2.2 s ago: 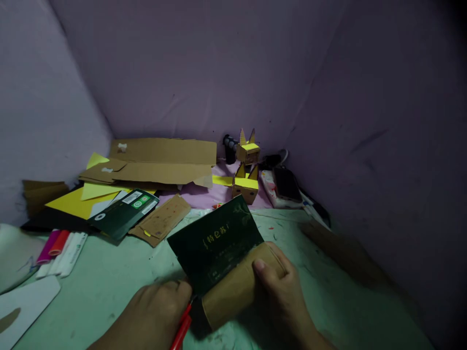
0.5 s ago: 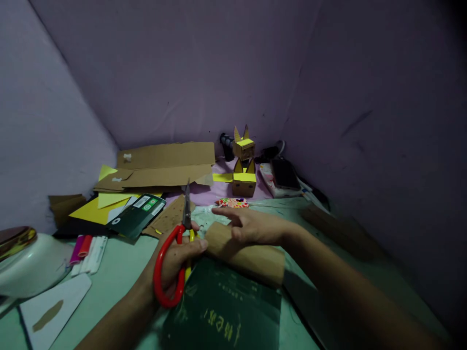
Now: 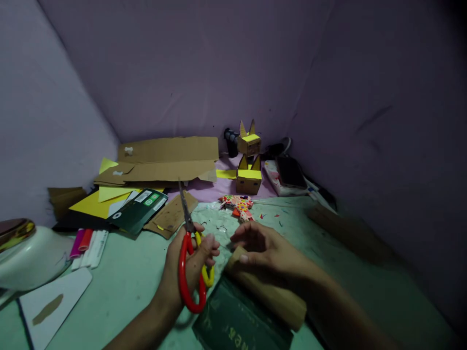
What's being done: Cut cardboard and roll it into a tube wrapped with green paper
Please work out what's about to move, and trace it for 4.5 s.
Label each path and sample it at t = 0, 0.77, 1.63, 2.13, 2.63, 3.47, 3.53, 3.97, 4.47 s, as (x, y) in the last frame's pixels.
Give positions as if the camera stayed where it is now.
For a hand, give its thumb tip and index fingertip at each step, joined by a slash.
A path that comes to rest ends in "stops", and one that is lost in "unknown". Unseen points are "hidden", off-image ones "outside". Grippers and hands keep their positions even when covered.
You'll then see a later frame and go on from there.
scissors with red and yellow handles: (193, 247) (189, 246) (156, 247) (161, 277) (167, 309) (163, 312) stops
rolled brown cardboard tube: (266, 289) (234, 250) (236, 224) (236, 229) (232, 236) (230, 239) stops
green cardboard piece with gold lettering and brown back: (239, 321) (250, 315) (256, 274) (264, 285) (260, 292) (254, 291) (254, 290) (254, 288) (254, 286)
left hand: (216, 233)/(202, 230) (214, 243)/(203, 233) (178, 237)/(175, 238) unknown
right hand: (238, 263)/(235, 238) (252, 257)/(245, 225) (253, 227)/(249, 209) (256, 232)/(248, 219) (251, 238)/(243, 217) (247, 240)/(239, 219) stops

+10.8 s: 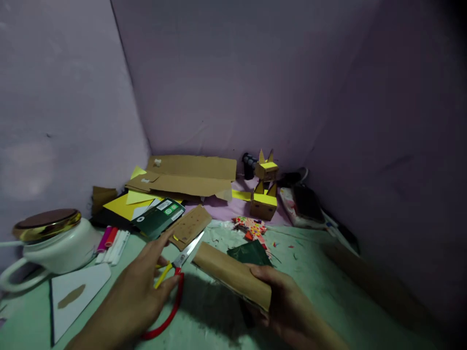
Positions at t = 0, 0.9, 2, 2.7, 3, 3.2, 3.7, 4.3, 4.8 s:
scissors with red and yellow handles: (174, 274) (160, 270) stops
rolled brown cardboard tube: (232, 276) (222, 280) (220, 270) (219, 267) (224, 271) (226, 272) (231, 270) (217, 268) (206, 266)
green cardboard piece with gold lettering and brown back: (250, 256) (250, 256) (250, 256) (250, 256) (250, 256) (250, 256) (250, 256) (250, 256) (257, 281)
left hand: (179, 273)/(174, 233) (208, 290)/(209, 270) (211, 276)/(207, 259) (195, 267)/(190, 283) (202, 275)/(196, 293) (208, 282)/(208, 282) (205, 279)/(205, 276) unknown
right hand: (249, 268)/(234, 275) (238, 292)/(239, 270) (249, 267)/(246, 278) (244, 273)/(235, 282) (244, 277)/(244, 292) (244, 275)/(243, 291) (245, 275)/(243, 287) (282, 279)/(280, 262) (265, 300)/(275, 283)

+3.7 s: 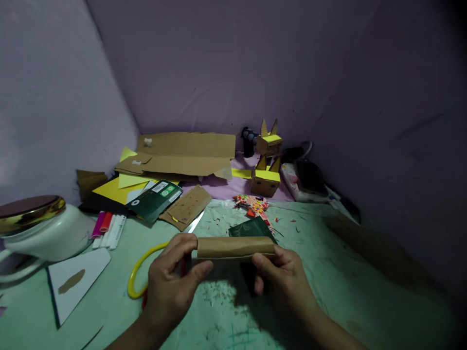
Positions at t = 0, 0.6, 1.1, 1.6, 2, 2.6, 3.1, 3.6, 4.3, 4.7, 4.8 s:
rolled brown cardboard tube: (235, 248) (220, 246) (207, 245) (210, 317) stops
green cardboard piece with gold lettering and brown back: (252, 231) (252, 231) (261, 256) (271, 212) (242, 210) (250, 215) (253, 215) (229, 217) (195, 221) (227, 222) (234, 223)
green cardboard piece with white labels and brown back: (155, 201) (155, 201) (155, 201) (160, 194) (154, 192) (222, 217) (227, 222) (210, 213) (240, 224) (262, 216) hidden
right hand: (250, 252)/(247, 263) (288, 254)/(285, 237) (269, 273)/(277, 256) (283, 223)/(281, 220) (244, 219)/(245, 209) (246, 224)/(237, 215) (242, 229)/(229, 221) (235, 241)/(241, 210) (250, 221)/(244, 211) (246, 231)/(237, 213) (244, 231)/(238, 213)

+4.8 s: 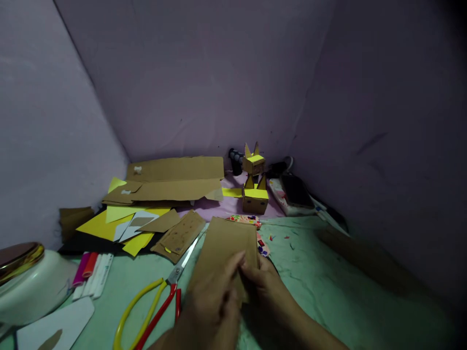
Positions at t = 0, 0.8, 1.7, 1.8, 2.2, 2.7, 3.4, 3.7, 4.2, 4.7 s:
green cardboard piece with gold lettering and brown back: (228, 251) (229, 273) (218, 294) (217, 296) (218, 297) (224, 302) (230, 306) (219, 275) (215, 269) (220, 282)
left hand: (220, 280)/(235, 249) (224, 258)/(224, 251) (216, 279)/(237, 268) (214, 281)/(234, 268) (222, 262)/(220, 259) (238, 272)/(233, 273) (236, 274)/(232, 270) (224, 253)/(225, 252) (220, 267)/(221, 260) (228, 258)/(225, 245)
right hand: (238, 259)/(231, 239) (237, 269)/(226, 254) (228, 292)/(216, 279) (228, 293)/(216, 279) (215, 279)/(221, 265) (237, 257)/(233, 251) (238, 253)/(238, 250) (237, 244)/(234, 235) (230, 276)/(227, 265) (224, 270)/(222, 258)

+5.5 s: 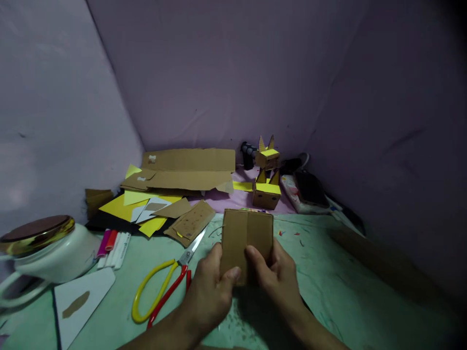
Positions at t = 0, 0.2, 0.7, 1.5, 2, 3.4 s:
rolled brown cardboard tube: outside outside outside (240, 326) (247, 341) (234, 318)
green cardboard piece with gold lettering and brown back: (247, 245) (236, 237) (190, 220) (138, 201) stops
left hand: (241, 267)/(238, 251) (235, 249)/(236, 241) unknown
right hand: (247, 245)/(249, 239) (241, 248)/(238, 247) (242, 254)/(238, 252) outside/(255, 335) outside/(262, 318) (278, 316)/(270, 306)

